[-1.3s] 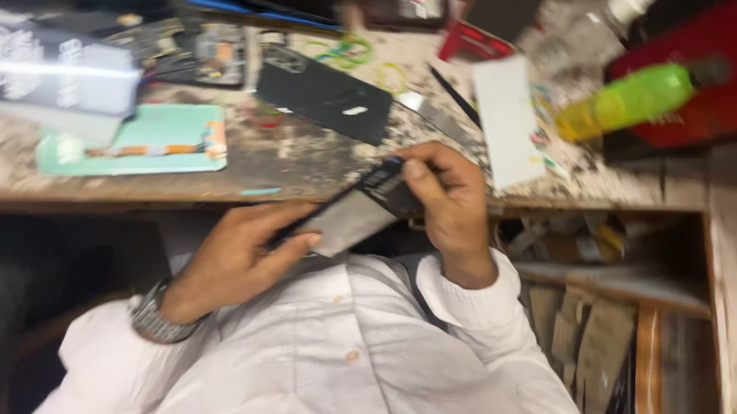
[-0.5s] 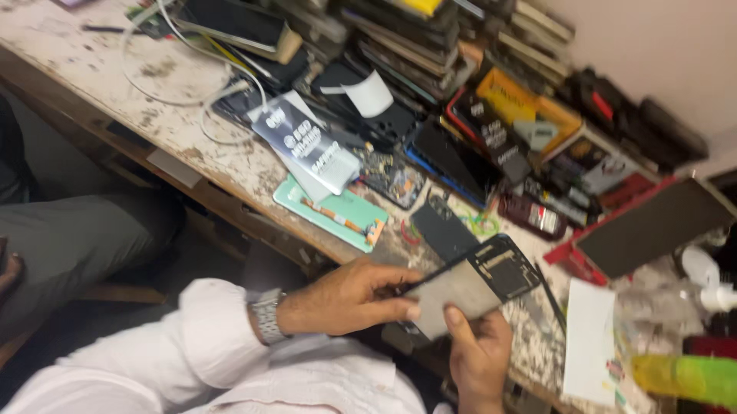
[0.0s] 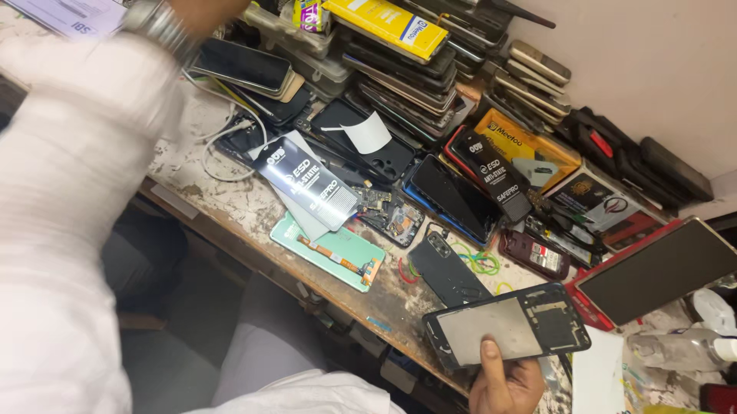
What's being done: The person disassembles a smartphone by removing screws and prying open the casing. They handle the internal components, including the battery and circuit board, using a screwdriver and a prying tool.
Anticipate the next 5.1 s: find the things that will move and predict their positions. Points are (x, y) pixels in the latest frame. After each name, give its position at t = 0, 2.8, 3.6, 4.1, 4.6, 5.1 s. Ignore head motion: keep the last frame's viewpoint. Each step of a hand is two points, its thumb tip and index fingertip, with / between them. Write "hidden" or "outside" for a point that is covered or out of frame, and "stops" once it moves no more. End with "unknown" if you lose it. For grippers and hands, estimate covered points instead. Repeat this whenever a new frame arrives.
opened phone chassis with silver plate: (507, 327) outside outside outside outside outside
mint green replacement screen with flex cable: (328, 252) (328, 252) (272, 285) (228, 285) (288, 410) (217, 239)
anti-static screen protector packet: (307, 184) (230, 196) hidden hidden hidden hidden
right hand: (489, 343)/(502, 321) outside outside outside outside outside

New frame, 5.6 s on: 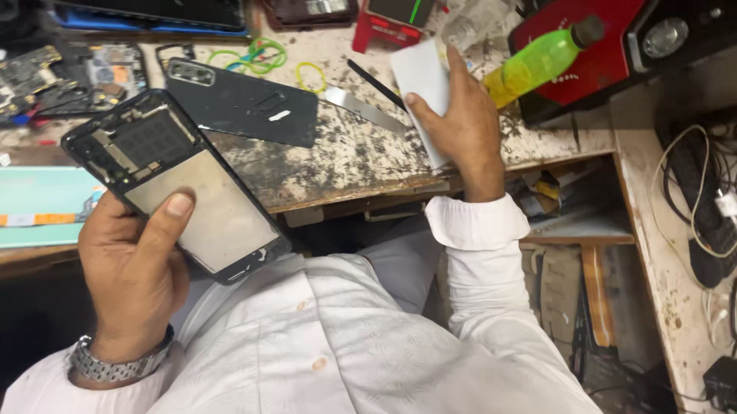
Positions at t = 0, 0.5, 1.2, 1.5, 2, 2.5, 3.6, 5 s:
opened phone chassis with silver plate: (179, 187) (105, 184) (85, 182) (102, 177) (100, 155) (123, 121) (102, 121) (131, 102)
white paper sheet: (424, 92) (494, 65) (399, 104) (378, 81) stops
silver precision screwdriver: hidden (420, 61) (424, 53) (411, 44) outside (590, 7) (139, 167) (226, 62)
left hand: (179, 200)/(173, 186) (112, 207)/(95, 187) (91, 197)/(78, 175) (97, 188)/(85, 155) (90, 163)/outside (114, 130)/(139, 114) (121, 141)/outside (146, 104)/(155, 80)
right hand: (412, 97)/(456, 46) (545, 43)/(555, 27) (436, 54)/(422, 34) (425, 52)/(422, 33) outside outside (146, 181)/(167, 150) (239, 90)/(282, 36)

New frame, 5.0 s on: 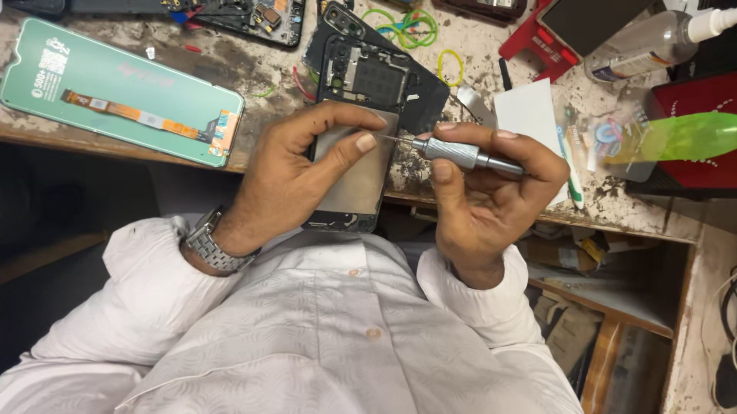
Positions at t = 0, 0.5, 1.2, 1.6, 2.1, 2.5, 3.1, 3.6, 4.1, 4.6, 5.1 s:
opened phone chassis with silver plate: (357, 136) (359, 133) (355, 125) (338, 127) (333, 119) (335, 119) (325, 120) (326, 127) (316, 140) (293, 130) (294, 136)
silver precision screwdriver: (458, 153) (455, 153) (451, 148) (400, 79) (375, 62) (363, 52) (337, 46) (341, 54) (466, 98) (540, 124) (493, 121)
left hand: (370, 143)/(379, 123) (369, 141)/(374, 131) (364, 134)/(372, 122) (334, 139)/(357, 111) (331, 131)/(354, 104) (331, 131)/(353, 103) (320, 129)/(345, 100) (324, 135)/(344, 108) (318, 146)/(339, 120) (298, 138)/(310, 121) (302, 142)/(287, 86)
right hand: (442, 160)/(502, 143) (435, 163)/(498, 142) (434, 154)/(495, 131) (384, 92)/(433, 61) (368, 79)/(403, 30) (360, 78)/(388, 40) (334, 53)/(375, 41) (342, 66)/(385, 50) (341, 94)/(338, 59) (585, 59)/(569, 49) (384, 103)/(383, 87)

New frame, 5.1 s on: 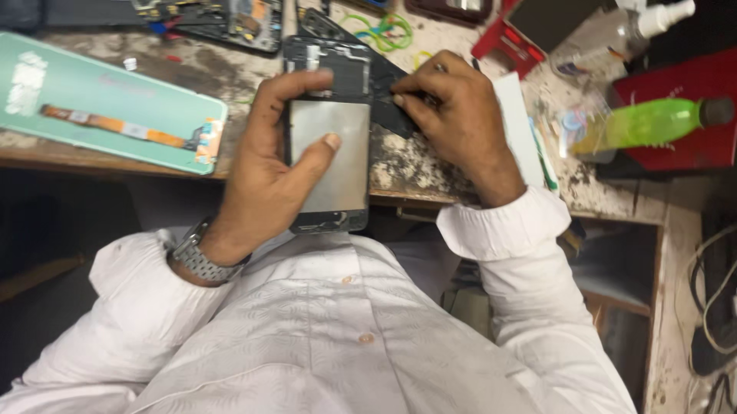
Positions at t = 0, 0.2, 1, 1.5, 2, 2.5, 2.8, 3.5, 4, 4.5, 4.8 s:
opened phone chassis with silver plate: (327, 133) (331, 132) (334, 134) (336, 170) (350, 170) (354, 165) (345, 153) (337, 142) (343, 145) (340, 141) (352, 152)
silver precision screwdriver: (507, 110) (490, 109) (407, 106) (471, 159) (454, 169) (439, 177) (426, 178) (436, 178) hidden hidden hidden
small silver metal bracket: (394, 94) (395, 96) (407, 127) (418, 156) (401, 165) (387, 172) (379, 177) (382, 163) (385, 169) (376, 159) (380, 130)
left hand: (334, 139)/(320, 85) (331, 137)/(299, 53) (336, 145)/(305, 33) (337, 167)/(322, 67) (350, 174)/(351, 111) (367, 170)/(378, 153) (366, 164)/(371, 144) (365, 163)/(365, 153) (365, 164)/(367, 154) (360, 158)/(362, 140) (359, 159)/(332, 63)
right hand: (399, 100)/(398, 85) (402, 101)/(406, 92) (391, 130)/(342, 97) (430, 145)/(424, 115) (433, 146)/(427, 116) (390, 170)/(392, 160) (379, 171)/(378, 150) (390, 166)/(398, 148) (390, 162)/(400, 159) (388, 155)/(395, 150) (395, 133)/(401, 124)

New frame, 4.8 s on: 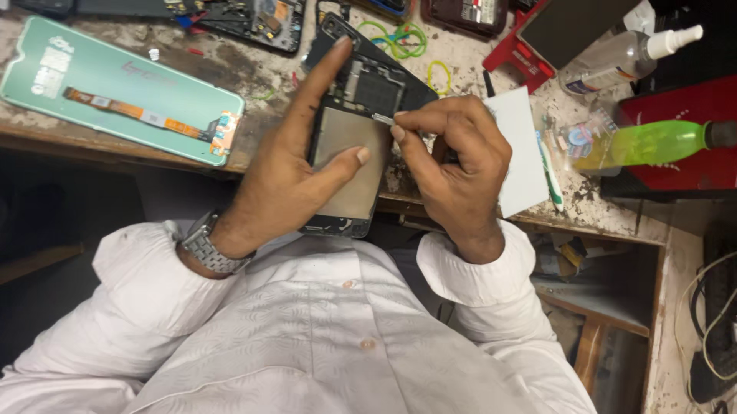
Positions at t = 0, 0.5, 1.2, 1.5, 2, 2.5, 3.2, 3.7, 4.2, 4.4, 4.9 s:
opened phone chassis with silver plate: (355, 144) (356, 132) (351, 125) (350, 124) (357, 128) (363, 125) (363, 125) (356, 131) (355, 137) (358, 136) (360, 126)
silver precision screwdriver: hidden hidden hidden hidden hidden hidden hidden hidden (484, 146) (506, 135) (474, 108)
small silver metal bracket: (383, 118) (364, 101) (369, 118) (369, 120) (364, 96) (365, 95) (363, 94) (357, 94) (357, 100) hidden hidden
left hand: (361, 153)/(339, 54) (365, 151)/(333, 39) (355, 117)/(357, 121) (352, 119)/(356, 122) (354, 134)/(324, 33) (356, 136)/(326, 32) (358, 134)/(331, 28) (354, 136)/(323, 31) (354, 138)/(361, 68) (356, 138)/(368, 94) (362, 125)/(367, 81)
right hand: (399, 128)/(405, 119) (379, 112)/(384, 100) (384, 122)/(392, 114) (382, 126)/(392, 117) (387, 108)/(392, 101) (383, 103)/(388, 97) (381, 106)/(386, 99) (393, 132)/(371, 96) (506, 100)/(492, 91) (544, 88)/(530, 90) (461, 103)/(494, 95)

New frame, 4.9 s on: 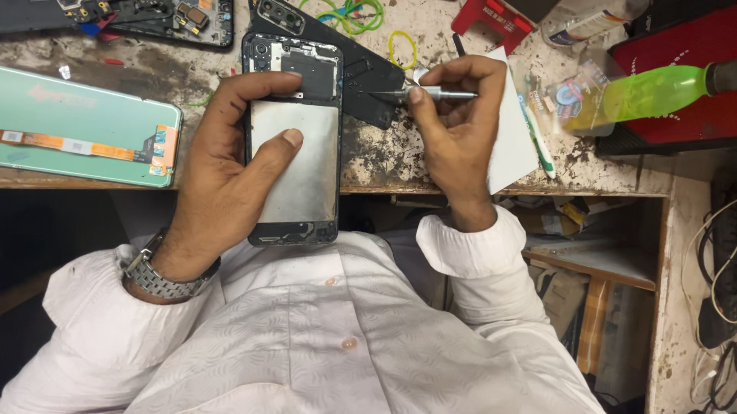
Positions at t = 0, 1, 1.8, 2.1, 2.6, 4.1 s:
opened phone chassis with silver plate: (294, 139) (307, 130) (303, 134) (300, 132) (300, 133) (293, 140)
silver precision screwdriver: (431, 94) (425, 130) (397, 139) (396, 137) (395, 143) (393, 142)
small silver metal bracket: hidden (297, 86) (296, 90) (293, 88) (292, 88) (285, 96)
left hand: (295, 137)/(292, 87) (319, 131)/(327, 109) (317, 135)/(325, 125) (316, 136)/(320, 120) (311, 136)/(321, 125) (298, 133)/(312, 114)
right hand: (416, 89)/(450, 77) (408, 131)/(460, 122) (385, 147)/(437, 137) (383, 145)/(432, 135) (380, 149)/(431, 142) (377, 150)/(426, 148)

